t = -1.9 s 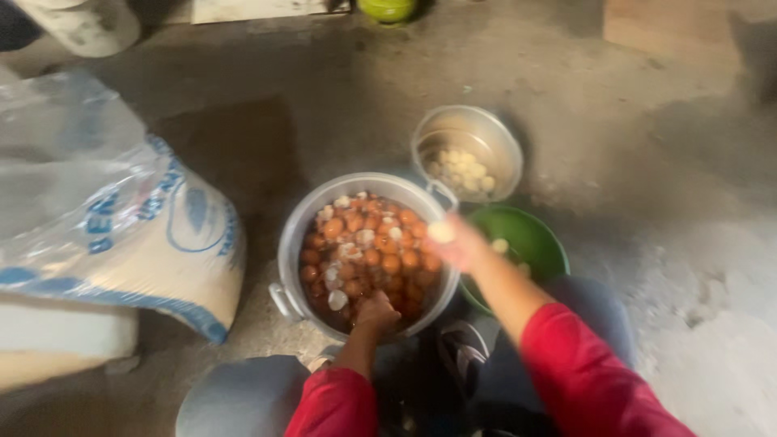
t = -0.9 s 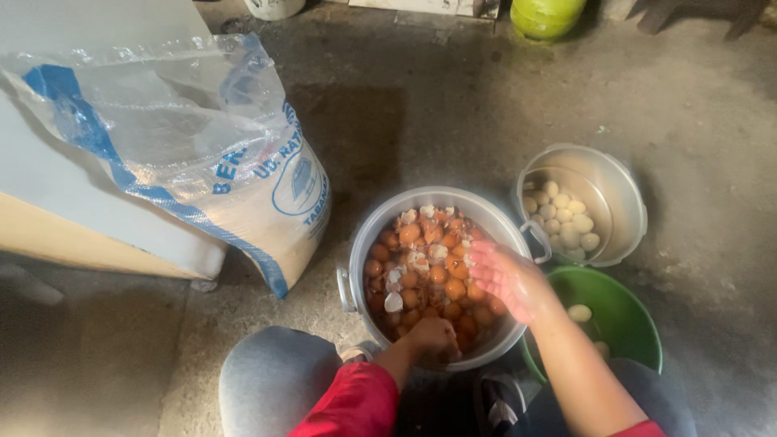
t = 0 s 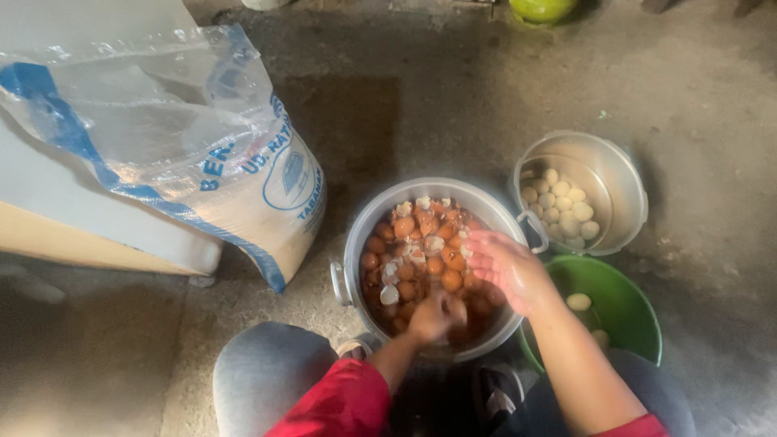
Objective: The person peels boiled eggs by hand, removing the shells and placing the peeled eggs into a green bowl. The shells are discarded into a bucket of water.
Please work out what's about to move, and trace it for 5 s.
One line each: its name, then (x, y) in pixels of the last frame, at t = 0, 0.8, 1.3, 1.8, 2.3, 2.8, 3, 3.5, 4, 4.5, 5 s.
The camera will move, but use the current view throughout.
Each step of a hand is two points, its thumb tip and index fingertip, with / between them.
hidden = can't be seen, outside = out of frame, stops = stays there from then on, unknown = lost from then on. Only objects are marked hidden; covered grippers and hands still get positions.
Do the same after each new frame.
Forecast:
boiled egg: (454, 311) (428, 237) (426, 240) (430, 244) (433, 247) (439, 245) (441, 243) (438, 244) (434, 247) (436, 249) (429, 245)
left hand: (465, 312)/(452, 297) (436, 254)/(425, 220) (440, 257)/(424, 223) (443, 262)/(426, 231) (448, 262)/(431, 230) (433, 252)/(437, 232) (425, 241)/(439, 223) (415, 230)/(435, 224) (443, 254)/(442, 233) (438, 255)/(439, 233) (417, 242)/(430, 237)
right hand: (484, 244)/(472, 237) (436, 250)/(439, 234) (440, 251)/(443, 234) (446, 255)/(452, 246) (452, 253)/(447, 233) (472, 240)/(469, 232) (463, 249)/(457, 230) (455, 254)/(450, 232) (454, 250)/(457, 238) (460, 254)/(457, 235) (449, 256)/(451, 222)

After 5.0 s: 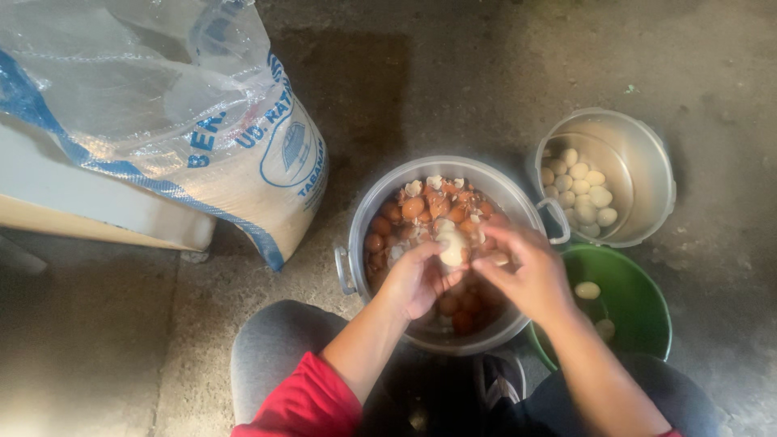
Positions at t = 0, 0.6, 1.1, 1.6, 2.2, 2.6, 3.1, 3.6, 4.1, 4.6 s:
boiled egg: (453, 249) (454, 253) (452, 256) (453, 258) (452, 256) (464, 265) (472, 265) (478, 266) hidden hidden
left hand: (441, 245)/(454, 238) (444, 242)/(457, 244) (445, 246)/(458, 248) (445, 248)/(458, 249) (443, 245)/(457, 246) (456, 265)/(459, 248) (427, 277)/(428, 270) (421, 280)/(420, 254) (447, 313)/(442, 283) (459, 342)/(453, 330)
right hand: (480, 267)/(486, 228) (467, 269)/(469, 256) (465, 268)/(470, 257) (472, 265)/(472, 252) (475, 263)/(478, 249) (468, 241)/(457, 248) (453, 277)/(459, 268) (478, 231)/(462, 243) (606, 196)/(568, 189) (491, 266)/(487, 252)

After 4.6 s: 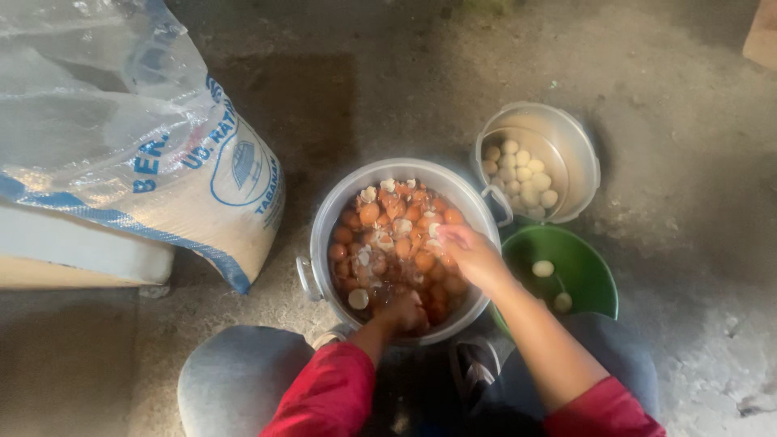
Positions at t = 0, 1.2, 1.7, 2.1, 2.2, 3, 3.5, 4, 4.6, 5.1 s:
boiled egg: hidden (434, 307) (414, 239) (406, 231) (405, 228) (412, 230) (414, 230) (416, 234) (417, 230) (421, 227)
left hand: (427, 321)/(421, 313) (446, 315)/(440, 290) (421, 255)/(416, 217) (415, 249)/(405, 211) (415, 246)/(405, 207) (423, 246)/(413, 213) (425, 244)/(416, 217) (423, 249)/(420, 225) (421, 246)/(415, 213) (417, 239)/(411, 212)
right hand: (441, 239)/(437, 229) (449, 232)/(443, 223) (422, 251)/(420, 230) (419, 243)/(423, 231) (417, 240)/(420, 224) (431, 230)/(432, 216) (430, 236)/(423, 211) (436, 224)/(433, 209) (433, 240)/(427, 215) (441, 232)/(432, 213)

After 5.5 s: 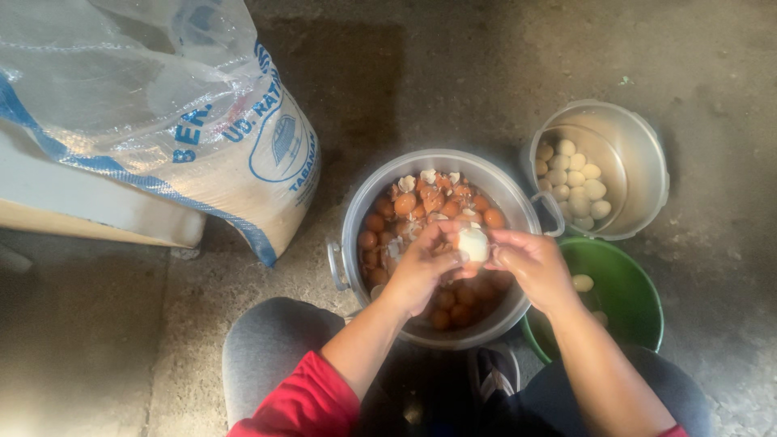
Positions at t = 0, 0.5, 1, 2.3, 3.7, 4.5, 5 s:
left hand: (464, 256)/(465, 228) (479, 269)/(466, 224) (471, 263)/(474, 223) (479, 265)/(462, 223) (468, 264)/(471, 225) (473, 271)/(469, 226) (475, 268)/(469, 226)
right hand: (496, 253)/(485, 233) (484, 261)/(480, 231) (499, 243)/(493, 230) (489, 254)/(481, 229) (504, 251)/(494, 232) (485, 256)/(481, 238) (480, 253)/(479, 236)

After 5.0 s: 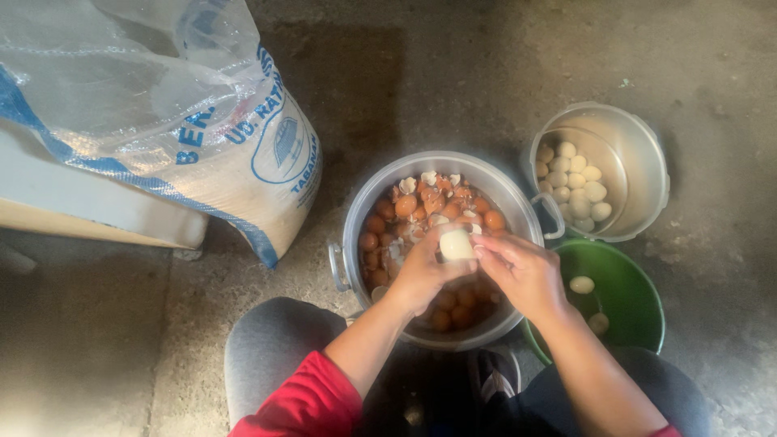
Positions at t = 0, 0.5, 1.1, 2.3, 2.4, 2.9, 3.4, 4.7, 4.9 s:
left hand: (475, 269)/(469, 227) (476, 266)/(465, 222) (473, 270)/(469, 224) (473, 275)/(474, 231) (475, 277)/(476, 233) (464, 266)/(471, 221) (464, 261)/(476, 233) (464, 255)/(477, 239) (465, 254)/(476, 240)
right hand: (481, 254)/(479, 237) (487, 249)/(484, 235) (494, 243)/(493, 233) (480, 266)/(480, 250) (482, 268)/(485, 254) (485, 267)/(480, 236) (482, 267)/(493, 254) (484, 261)/(477, 242) (489, 255)/(482, 239)

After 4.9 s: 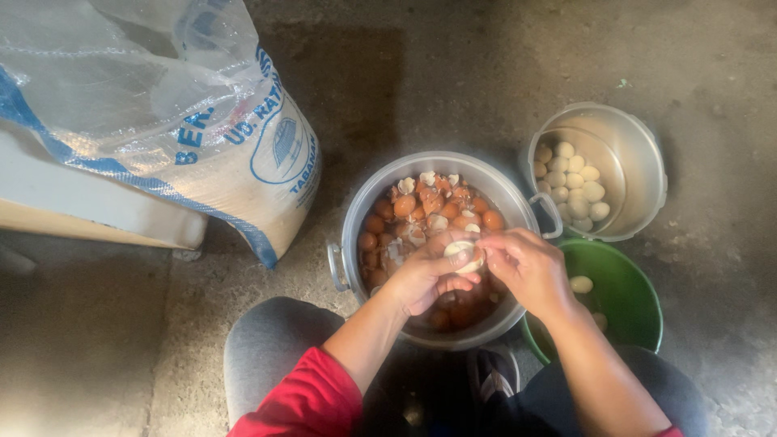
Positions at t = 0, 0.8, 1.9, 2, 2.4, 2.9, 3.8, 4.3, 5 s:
boiled egg: (463, 256) (460, 254) (459, 252) (459, 253) (462, 259) (466, 267) (573, 324) hidden hidden
left hand: (464, 253)/(475, 240) (447, 231)/(471, 245) (437, 238)/(445, 239) (427, 246)/(426, 241) (424, 292)/(424, 289) (438, 330)/(425, 308) (460, 334)/(449, 319) (466, 354)/(455, 342) (478, 326)/(476, 323)
right hand: (487, 255)/(481, 238) (485, 256)/(484, 239) (456, 237)/(450, 235) (446, 247)/(446, 242) (445, 283)/(445, 259) (477, 227)/(447, 237) (597, 287)/(590, 275) (508, 268)/(497, 257) (509, 242)/(499, 233)

